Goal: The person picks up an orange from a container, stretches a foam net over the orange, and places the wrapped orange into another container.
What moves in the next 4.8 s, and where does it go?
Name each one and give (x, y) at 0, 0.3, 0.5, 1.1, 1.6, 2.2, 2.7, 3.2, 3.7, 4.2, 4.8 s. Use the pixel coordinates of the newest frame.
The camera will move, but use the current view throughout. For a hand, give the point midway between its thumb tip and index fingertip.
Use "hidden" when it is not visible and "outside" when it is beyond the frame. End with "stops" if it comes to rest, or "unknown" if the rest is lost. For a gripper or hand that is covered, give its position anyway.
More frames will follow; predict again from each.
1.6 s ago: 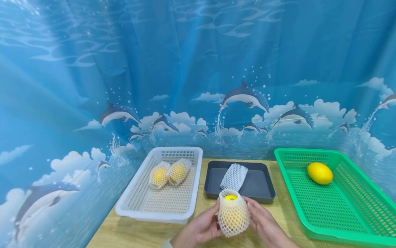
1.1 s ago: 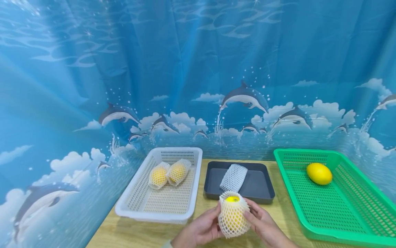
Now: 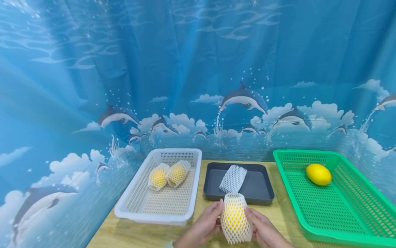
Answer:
orange in white foam net: (235, 218) (235, 220) (234, 221) (235, 223) (235, 223) (234, 224) (233, 222) (220, 205) (180, 179) (165, 173) (160, 173)
left hand: (226, 205) (230, 211) (230, 213) (230, 214) (229, 214) (229, 216) (226, 214) (211, 197) (174, 174) (158, 167) (156, 165)
right hand: (243, 210) (241, 211) (238, 212) (241, 211) (242, 214) (242, 216) (241, 213) (239, 204) (217, 197) (195, 197) (182, 205)

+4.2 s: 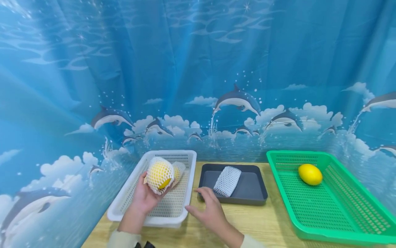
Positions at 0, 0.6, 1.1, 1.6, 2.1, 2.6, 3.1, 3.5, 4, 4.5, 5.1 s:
orange in white foam net: (160, 175) (154, 175) (152, 186) (148, 191) (144, 197) (146, 199) (148, 199) (149, 200) (150, 201) stops
left hand: (153, 169) (151, 167) (150, 179) (147, 183) (144, 187) (147, 192) (148, 193) (148, 192) (149, 190) (149, 188) (156, 180)
right hand: (189, 199) (177, 206) (177, 208) (178, 210) (178, 211) (178, 210) (178, 210) (178, 211) (179, 211) (180, 211) (195, 203)

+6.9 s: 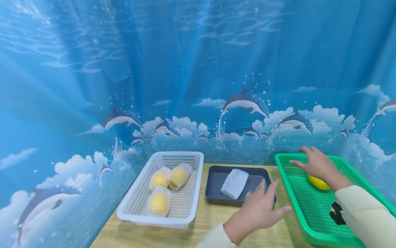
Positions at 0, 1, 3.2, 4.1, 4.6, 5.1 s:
bare yellow orange: (320, 179) (320, 178) (322, 169) (309, 160) (300, 165) (295, 174)
left hand: (285, 193) (311, 216) (310, 220) (309, 217) (309, 218) (286, 192)
right hand: (294, 157) (321, 168) (327, 164) (314, 156) (306, 161) (300, 170)

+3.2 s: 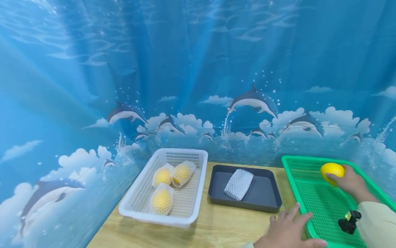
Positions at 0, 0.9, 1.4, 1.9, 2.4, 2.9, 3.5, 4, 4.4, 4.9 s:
bare yellow orange: (333, 174) (321, 165) (312, 170) (306, 179) (286, 190) (262, 201) (248, 207) (245, 216) (245, 224) (244, 231)
left hand: (318, 227) (317, 224) (317, 225) (294, 196) (266, 180) (258, 191) (247, 199) (244, 208) (244, 215) (241, 224)
right hand: (338, 169) (325, 160) (317, 165) (311, 174) (290, 183) (267, 196) (254, 201) (248, 208) (244, 216) (243, 225)

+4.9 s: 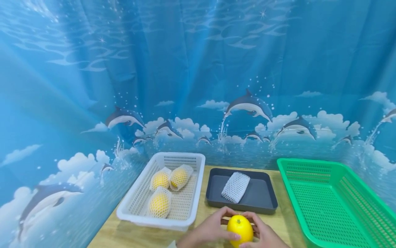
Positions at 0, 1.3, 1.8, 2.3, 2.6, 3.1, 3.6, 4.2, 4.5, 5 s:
bare yellow orange: (240, 231) (241, 240) stops
left hand: (238, 225) (238, 237) stops
right hand: (240, 226) (241, 238) (241, 239) (243, 232) (243, 212) (238, 188) (236, 177) (244, 169) (244, 170) (242, 174)

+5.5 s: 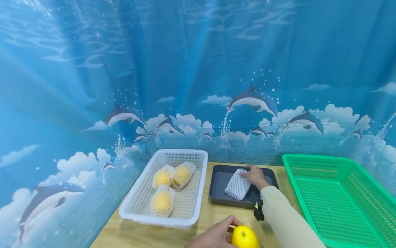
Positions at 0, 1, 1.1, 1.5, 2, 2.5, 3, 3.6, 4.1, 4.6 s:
empty white foam net: (238, 185) (239, 188) (239, 188) (238, 189) (239, 186) (238, 178) (234, 174) (232, 182) (231, 185) (230, 194)
right hand: (244, 171) (245, 179) (245, 179) (244, 181) (247, 176) (247, 169) (249, 165) (250, 175) (249, 184) (248, 195)

